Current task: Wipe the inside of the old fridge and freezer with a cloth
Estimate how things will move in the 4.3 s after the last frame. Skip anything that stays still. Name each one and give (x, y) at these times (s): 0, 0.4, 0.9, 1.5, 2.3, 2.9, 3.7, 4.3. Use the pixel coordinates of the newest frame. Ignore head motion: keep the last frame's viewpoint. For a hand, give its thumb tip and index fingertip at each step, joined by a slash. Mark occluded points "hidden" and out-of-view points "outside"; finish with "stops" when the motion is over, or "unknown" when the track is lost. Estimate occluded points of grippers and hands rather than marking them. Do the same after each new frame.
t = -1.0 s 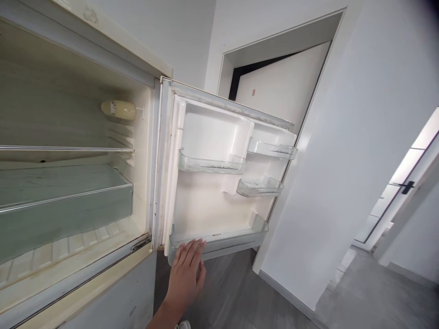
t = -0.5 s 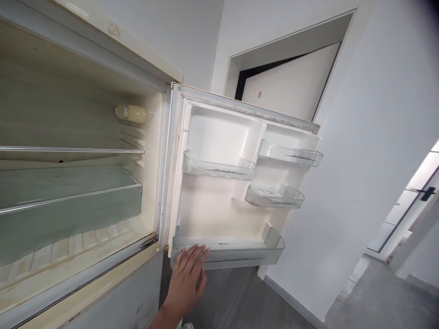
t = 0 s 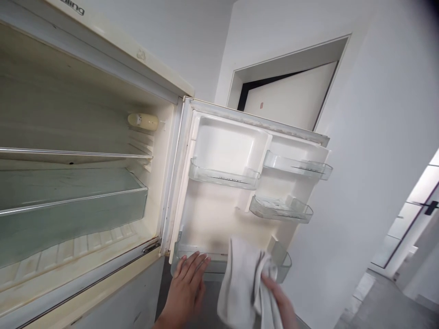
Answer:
white cloth: (246, 285) (229, 140) (186, 140) (188, 141) (237, 117) (243, 122) (242, 143) (227, 153)
right hand: (258, 255)/(245, 249) (239, 124)/(233, 117) (187, 125)/(203, 108) (188, 136)/(198, 128) (233, 115)/(231, 105) (238, 135)/(226, 117) (241, 151)/(228, 138) (237, 165)/(215, 161)

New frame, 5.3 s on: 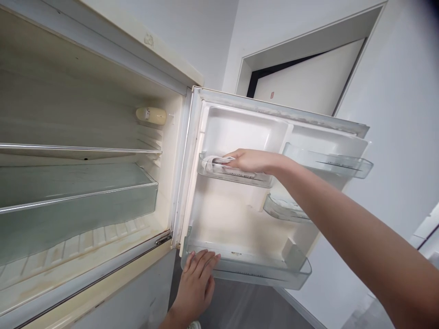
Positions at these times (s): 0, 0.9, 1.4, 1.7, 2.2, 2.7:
white cloth: (221, 165) (248, 176) (215, 167) (227, 171) (271, 177) (264, 194)
white fridge door with clear shelves: (264, 189) (262, 186) (265, 190) (262, 187) (256, 185) (261, 187)
left hand: (204, 273)/(220, 254) (205, 273)/(220, 256) (203, 274)/(220, 256) (204, 274)/(222, 256) (211, 270)/(224, 251) (212, 268)/(222, 254)
right hand: (225, 164)/(221, 171) (253, 184)/(244, 169) (206, 176)/(189, 158) (231, 180)/(212, 167) (277, 193)/(273, 172) (246, 214)/(253, 198)

